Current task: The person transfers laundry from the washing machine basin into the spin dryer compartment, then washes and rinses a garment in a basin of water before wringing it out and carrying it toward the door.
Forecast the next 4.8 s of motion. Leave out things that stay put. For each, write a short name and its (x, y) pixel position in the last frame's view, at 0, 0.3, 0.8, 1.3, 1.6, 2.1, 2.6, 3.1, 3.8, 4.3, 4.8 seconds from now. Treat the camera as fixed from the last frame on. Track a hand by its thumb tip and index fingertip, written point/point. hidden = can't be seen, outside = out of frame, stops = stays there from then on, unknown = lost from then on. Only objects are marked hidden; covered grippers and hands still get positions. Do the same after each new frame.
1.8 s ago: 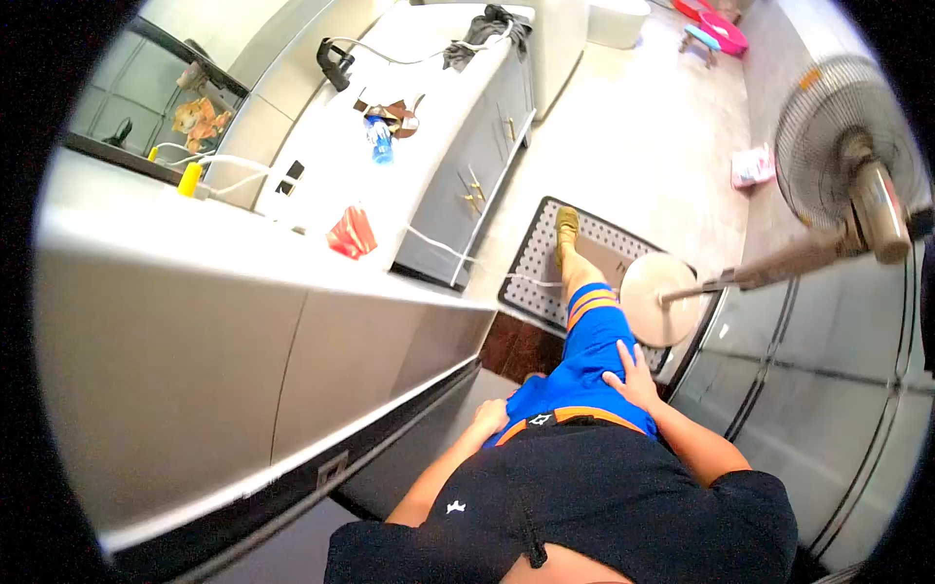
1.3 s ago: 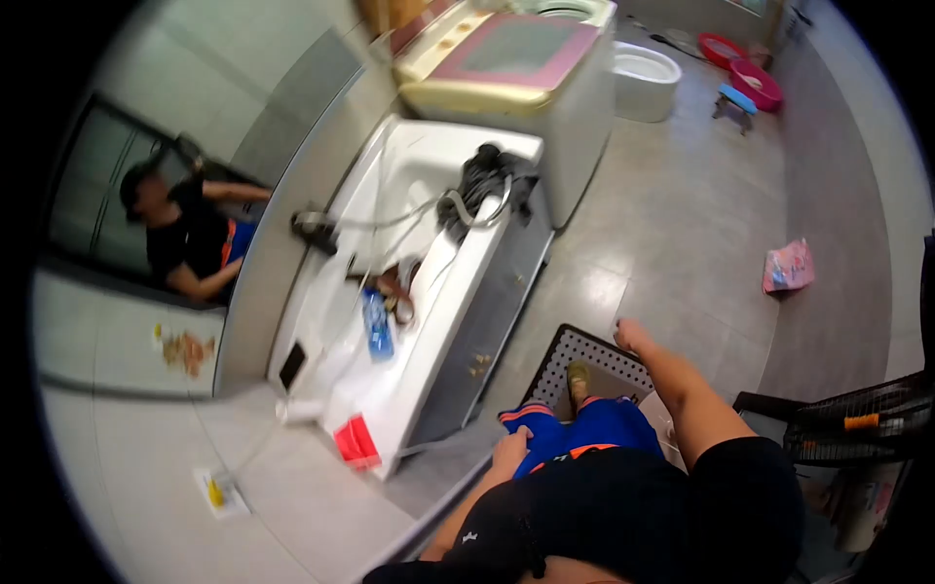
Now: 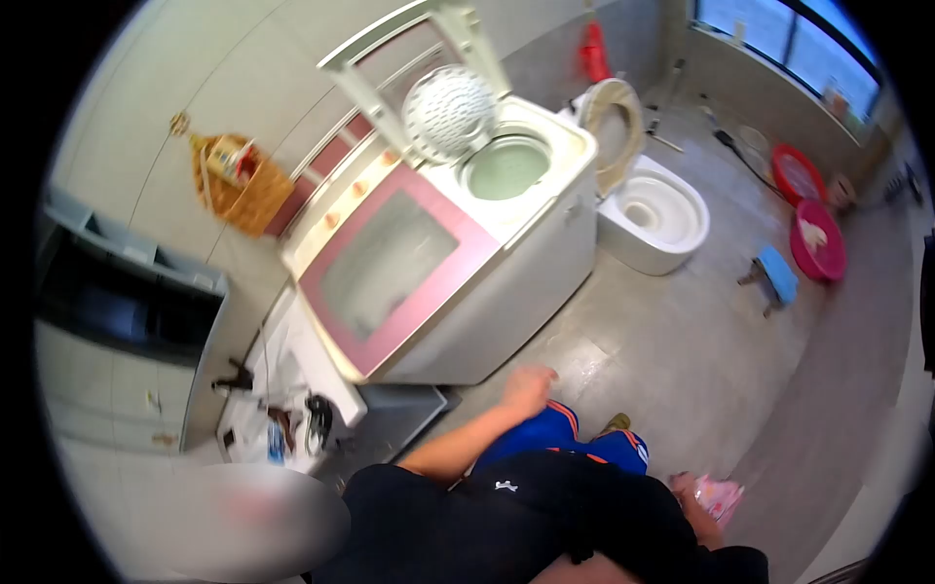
large pink-framed washer lid: (392, 266) (387, 263) (371, 231) (324, 211) (304, 191) stops
red, navy and orange striped cloth: hidden hidden (420, 316) (420, 316) (420, 316) (423, 323) (391, 288) (378, 260) (425, 129) (421, 195) (470, 211)
left hand: (546, 386)/(552, 380) (411, 348)/(396, 339) (290, 280)/(278, 283) (226, 172)/(221, 182) (264, 255)/(251, 245) (357, 346)/(350, 333) (400, 299)/(379, 283) (344, 261)/(339, 263) (430, 70)/(423, 67) (455, 165)/(450, 152) (435, 239)/(448, 232)
right hand: (670, 474)/(673, 479) (713, 368)/(714, 373) (547, 285)/(549, 289) (435, 248)/(431, 246) (428, 281)/(417, 262) (448, 311)/(450, 305) (360, 257)/(372, 255) (364, 213)/(374, 214) (452, 51)/(451, 59) (490, 128)/(500, 120) (418, 244)/(415, 227)

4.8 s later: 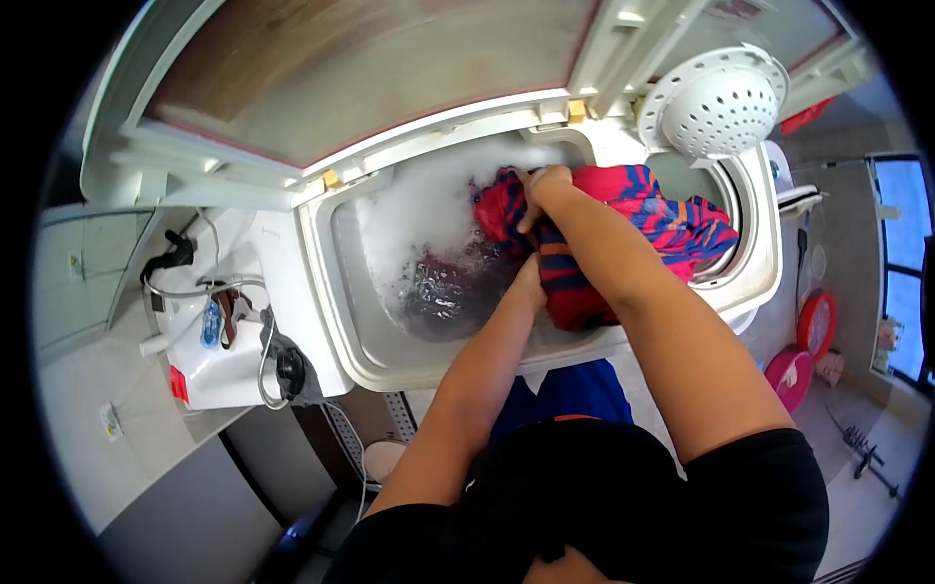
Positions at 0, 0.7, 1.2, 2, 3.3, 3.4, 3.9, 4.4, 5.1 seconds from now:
red, navy and orange striped cloth: (621, 234) (577, 203) (611, 182) (578, 208) (655, 200) (652, 203) (638, 209) (675, 208) (619, 225)
left hand: (553, 235)/(576, 237) (705, 199)/(687, 173) (702, 234)/(707, 215) (543, 188)/(557, 188) (751, 229)/(731, 182) (732, 242)/(733, 195) (561, 191)/(556, 168) (685, 229)/(692, 183) (529, 232)/(555, 254)
right hand: (525, 222)/(528, 179) (639, 171)/(599, 146) (713, 222)/(732, 199) (657, 180)/(658, 182) (764, 209)/(734, 192) (750, 212)/(728, 200) (621, 318)/(684, 265) (681, 263)/(701, 223) (634, 219)/(630, 200)

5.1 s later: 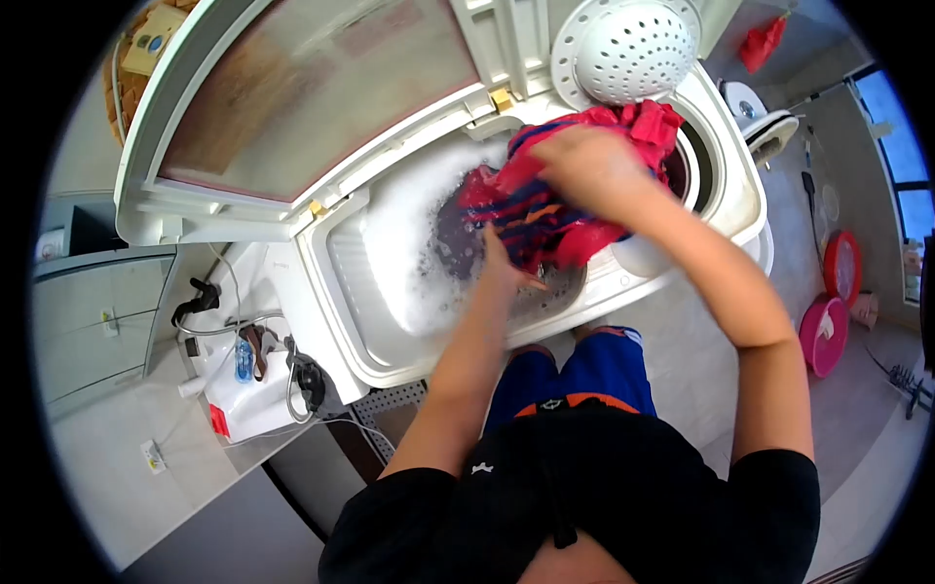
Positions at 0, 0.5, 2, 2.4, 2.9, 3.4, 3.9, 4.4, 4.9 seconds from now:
red, navy and orange striped cloth: (570, 190) (591, 170) (671, 160) (672, 159) (652, 182) (633, 183) (626, 187) (643, 179) (642, 166)
left hand: (493, 218)/(527, 235) (481, 208)/(498, 194) (629, 117)/(611, 108) (635, 129)/(638, 137) (604, 177)/(611, 157) (601, 185)/(612, 136) (622, 199)/(620, 203) (638, 214)/(636, 191) (611, 172)/(608, 162)
right hand: (552, 171)/(543, 155) (495, 230)/(492, 208) (711, 175)/(713, 161) (708, 149)/(726, 120) (658, 196)/(635, 140) (620, 198)/(601, 174) (615, 172)/(617, 163) (650, 168)/(656, 170) (662, 152)/(668, 110)

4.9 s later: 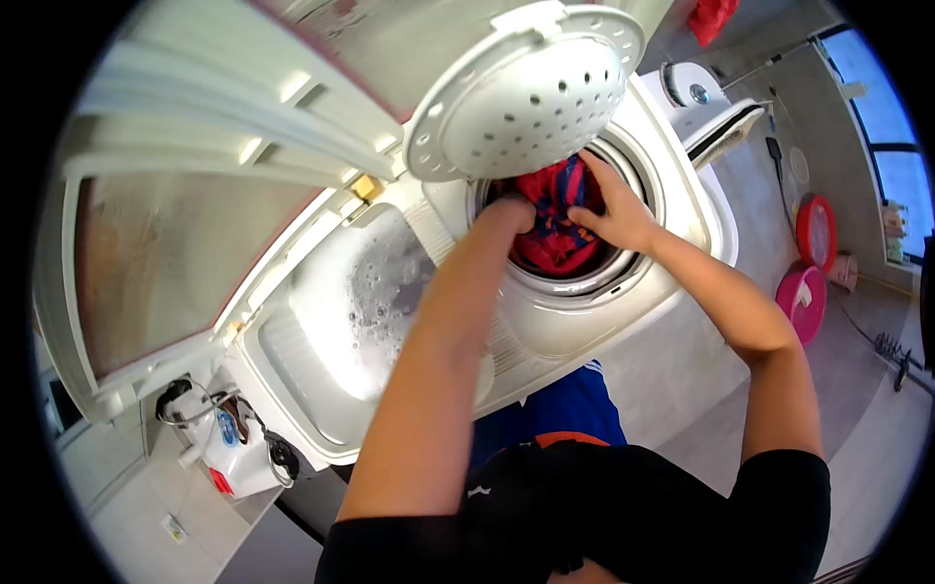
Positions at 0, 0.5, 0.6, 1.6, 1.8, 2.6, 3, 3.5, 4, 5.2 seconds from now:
red, navy and orange striped cloth: (558, 216) (552, 236) (552, 216) (547, 227) (559, 225) (583, 198) (588, 202) (564, 199) (513, 291) hidden
round white perforated spinner cover: (523, 95) (523, 95) (523, 95) (523, 95) (523, 95) (523, 95) (523, 95) (523, 95) (483, 110) (565, 276)
left hand: (527, 219)/(525, 202) (503, 238)/(507, 219) (505, 236)/(509, 219) (511, 219)/(521, 187) (526, 233)/(552, 183) (553, 215)/(553, 186) (549, 217)/(553, 188) (547, 246)/(551, 213) (324, 413)/(313, 405) unknown
right hand: (573, 211)/(581, 151) (542, 187)/(536, 174) (539, 185)/(534, 175) (582, 258)/(590, 238) (594, 267)/(609, 249) (576, 223)/(583, 188) (579, 225)/(584, 192) (567, 262)/(559, 229) (516, 58)/(519, 9) unknown

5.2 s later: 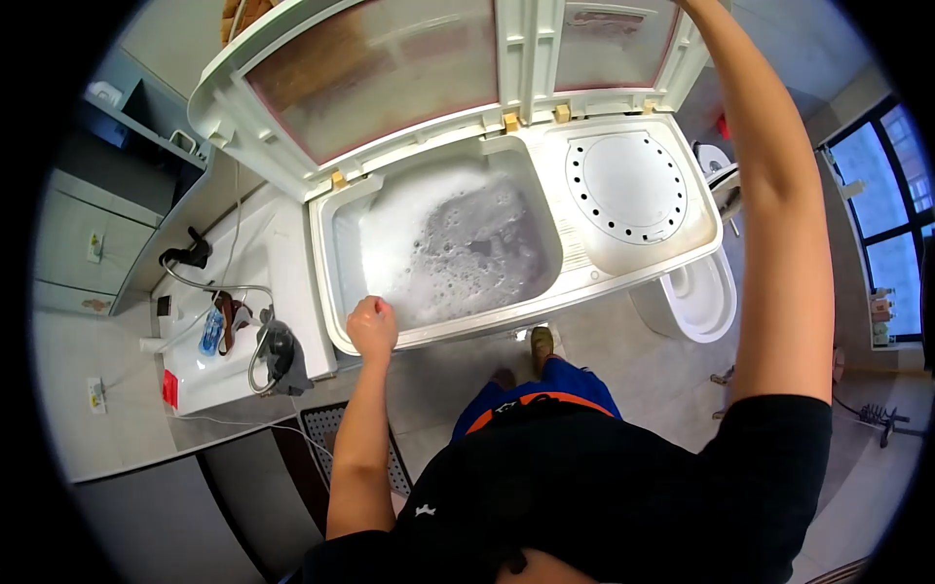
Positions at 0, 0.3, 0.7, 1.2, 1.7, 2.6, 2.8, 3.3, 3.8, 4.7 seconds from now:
large pink-framed washer lid: (380, 73) (380, 73) (380, 73) (399, 59) (449, 109) (405, 156) (404, 78) (393, 55) (419, 69) (403, 71)
small pink-framed spinner lid: hidden (621, 51) (631, 176) (629, 188) stops
orange and cream timer knob: hidden hidden (593, 76) (593, 76) (593, 76) (506, 90) (533, 85) (600, 79) stops

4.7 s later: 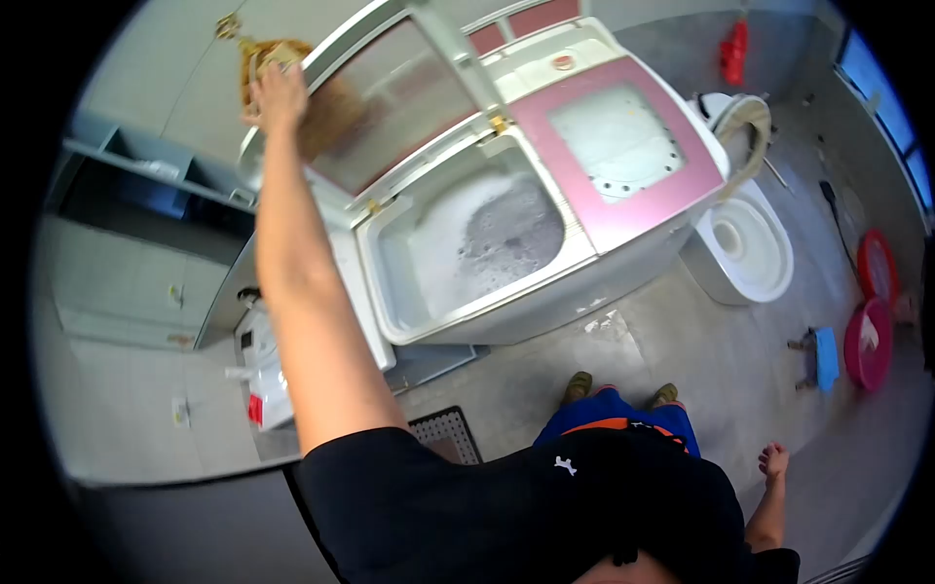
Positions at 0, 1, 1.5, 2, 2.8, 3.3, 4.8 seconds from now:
large pink-framed washer lid: (383, 109) (501, 221) (682, 243) hidden hidden hidden hidden
left hand: (299, 70)/(279, 69) (484, 316)/(466, 268) (725, 249)/(745, 217) (887, 240)/(893, 230) (879, 313)/(873, 311) (854, 285)/(850, 289) (848, 276)/(847, 279)
right hand: (768, 444)/(767, 444) (753, 492)/(754, 491) (802, 506)/(798, 503) (867, 469)/(860, 469) (905, 387)/(904, 376) (866, 365)/(860, 364) (862, 356)/(861, 353)

